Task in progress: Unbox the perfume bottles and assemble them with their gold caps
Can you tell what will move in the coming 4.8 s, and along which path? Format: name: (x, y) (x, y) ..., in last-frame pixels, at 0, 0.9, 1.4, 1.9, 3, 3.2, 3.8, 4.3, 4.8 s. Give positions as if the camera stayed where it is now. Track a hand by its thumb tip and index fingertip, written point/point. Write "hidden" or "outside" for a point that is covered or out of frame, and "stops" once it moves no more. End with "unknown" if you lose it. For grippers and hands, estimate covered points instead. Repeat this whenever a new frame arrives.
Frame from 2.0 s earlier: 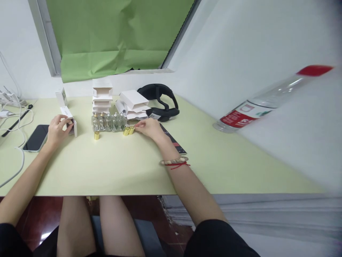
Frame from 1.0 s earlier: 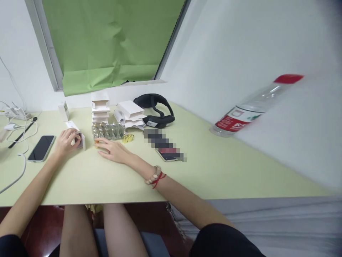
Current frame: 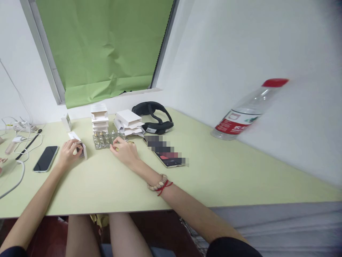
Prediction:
white perfume box with pink picture: (76, 142) (86, 146) stops
left hand: (80, 147)/(80, 148) (96, 159)/(98, 151) (98, 161)/(100, 150) stops
right hand: (111, 145)/(113, 152) (99, 158)/(96, 151) stops

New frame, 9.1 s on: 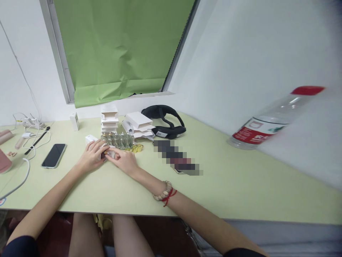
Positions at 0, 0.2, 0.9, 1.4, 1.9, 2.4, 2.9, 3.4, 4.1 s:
right hand: (106, 155)/(106, 151) (105, 155)/(106, 152) (107, 154)/(108, 153) (107, 156)/(109, 155) (107, 156)/(109, 155) (107, 156)/(109, 155) (107, 155)/(110, 156) (108, 153)/(109, 157) (112, 151)/(116, 157)

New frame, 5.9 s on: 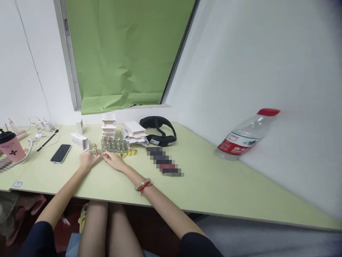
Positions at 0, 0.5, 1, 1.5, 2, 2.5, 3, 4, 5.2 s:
white perfume box with pink picture: (80, 141) (80, 141) (80, 141) (80, 141) (80, 141) (80, 141) (80, 141) (82, 142) (89, 148)
clear glass perfume bottle: (95, 151) (98, 147) (98, 144) stops
left hand: (98, 154)/(93, 157) (101, 149)/(95, 152) (98, 148)/(94, 150) (99, 151)/(96, 149) (100, 155)/(99, 161) (102, 157)/(100, 163) (100, 156)/(100, 160) (85, 145)/(80, 135) (92, 146)/(93, 144)
right hand: (104, 158)/(102, 157) (104, 159)/(102, 159) (103, 157)/(102, 158) (104, 156)/(103, 157) (104, 157)/(104, 158) (104, 157)/(104, 158) (105, 158)/(105, 159) (98, 160)/(96, 159) (95, 153)/(95, 153)

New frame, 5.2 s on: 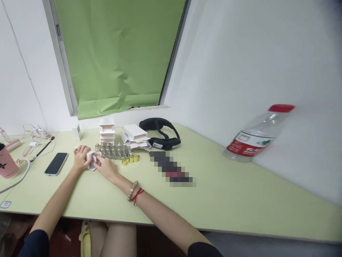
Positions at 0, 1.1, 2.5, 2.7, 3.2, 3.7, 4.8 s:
white perfume box with pink picture: (87, 157) (87, 156) (90, 168) (90, 168) (86, 164) (86, 162) (69, 133)
white cardboard box liner: (96, 157) (144, 127) (129, 130) stops
left hand: (90, 155)/(90, 152) (86, 150)/(89, 150) (96, 153)/(96, 162) (91, 150)/(93, 160) (86, 150)/(89, 157) (83, 150)/(87, 152) unknown
right hand: (93, 162)/(94, 162) (148, 134)/(154, 130) (98, 168)/(98, 166) (99, 166)/(97, 165) (99, 166)/(95, 165) (102, 170)/(91, 164) (84, 129)/(84, 127)

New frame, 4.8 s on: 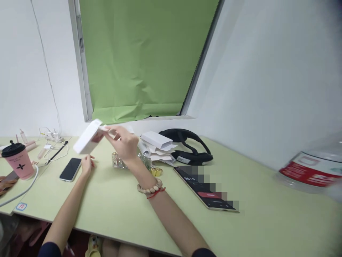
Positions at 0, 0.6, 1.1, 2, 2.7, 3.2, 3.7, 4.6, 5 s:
white perfume box with pink picture: (89, 137) (162, 113) (144, 111) (127, 126) stops
right hand: (105, 134)/(104, 132) (179, 105)/(166, 105) (155, 109)/(148, 110) (129, 134)/(128, 131) (142, 116)/(139, 116) (184, 109)/(183, 103) (204, 103)/(204, 96) (224, 99)/(225, 93) (227, 101)/(230, 96)

